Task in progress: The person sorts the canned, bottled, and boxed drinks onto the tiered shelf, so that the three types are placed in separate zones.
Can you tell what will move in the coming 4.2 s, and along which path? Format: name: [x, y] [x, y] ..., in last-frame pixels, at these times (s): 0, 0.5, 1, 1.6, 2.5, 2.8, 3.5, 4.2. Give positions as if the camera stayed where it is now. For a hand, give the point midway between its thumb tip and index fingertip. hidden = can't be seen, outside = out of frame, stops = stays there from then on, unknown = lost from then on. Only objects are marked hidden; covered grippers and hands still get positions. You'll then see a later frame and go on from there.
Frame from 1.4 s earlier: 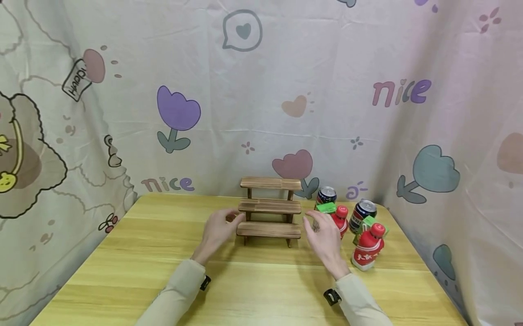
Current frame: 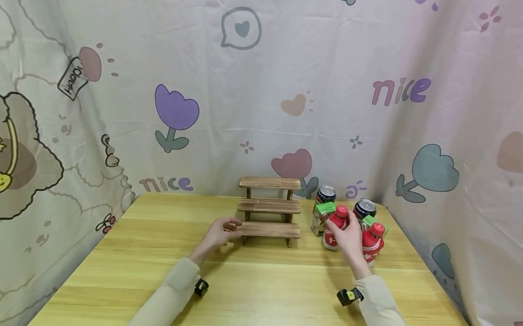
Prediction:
red and white drink bottle: [335, 228] [332, 229] [328, 231] [321, 227] [304, 217] [293, 217] [277, 206] [269, 191]
right hand: [334, 216] [330, 220] [324, 223] [320, 220] [301, 210] [290, 208] [273, 196] [264, 180]

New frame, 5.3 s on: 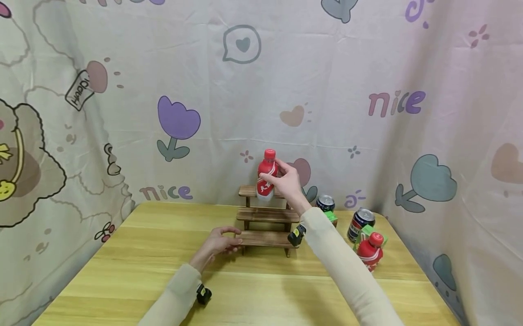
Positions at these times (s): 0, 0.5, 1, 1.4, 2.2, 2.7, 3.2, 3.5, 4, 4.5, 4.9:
right hand: [261, 165] [257, 161] [252, 159] [253, 158] [254, 161] [261, 165] [267, 176] [274, 185] [290, 195] [310, 199] [325, 204]

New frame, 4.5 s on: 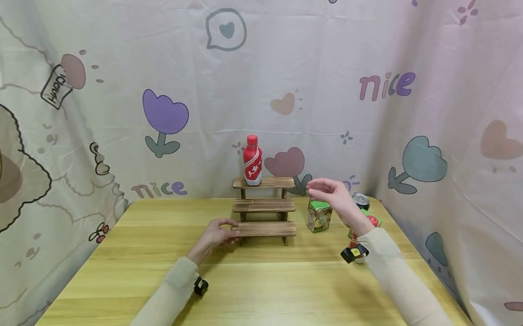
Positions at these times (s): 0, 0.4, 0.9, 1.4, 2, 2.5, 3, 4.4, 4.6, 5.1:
red and white drink bottle: [360, 242] [360, 242] [360, 242] [360, 242] [361, 241] [353, 240] [351, 238] [341, 227] [337, 224] [327, 214]
right hand: [305, 189] [319, 193] [341, 196] [355, 211] [362, 226] [355, 229] [347, 232] [343, 215] [340, 211] [328, 201]

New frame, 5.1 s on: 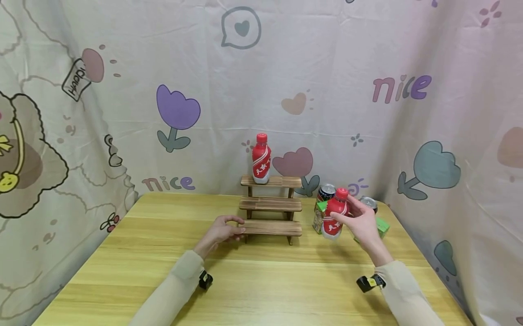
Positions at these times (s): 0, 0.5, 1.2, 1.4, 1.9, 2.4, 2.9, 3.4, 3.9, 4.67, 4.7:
red and white drink bottle: [335, 214] [326, 207] [309, 197] [304, 195] [297, 182] [292, 175] [290, 164] [286, 162] [283, 160] stops
right hand: [335, 203] [325, 196] [307, 186] [302, 184] [295, 170] [290, 163] [285, 152] [280, 150] stops

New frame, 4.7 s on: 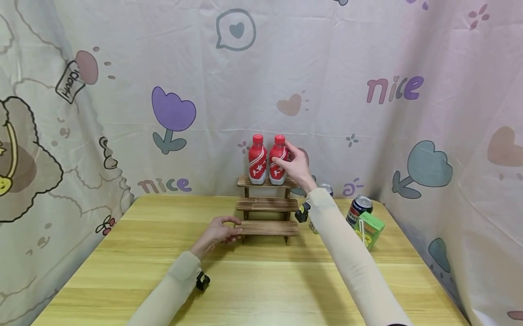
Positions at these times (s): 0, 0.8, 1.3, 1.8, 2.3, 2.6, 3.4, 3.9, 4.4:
right hand: [274, 148] [283, 155] [290, 165] [297, 180] [310, 192] [317, 196] [321, 209] [321, 212] [318, 212]

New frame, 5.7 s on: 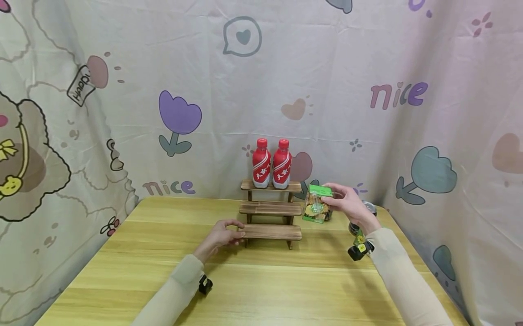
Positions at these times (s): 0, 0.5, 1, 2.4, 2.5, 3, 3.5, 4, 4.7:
green juice box: [317, 204] [306, 199] [285, 196] [270, 192] [269, 192] [264, 193] stops
right hand: [318, 194] [306, 190] [284, 187] [271, 181] [271, 181] [264, 181] [262, 180] stops

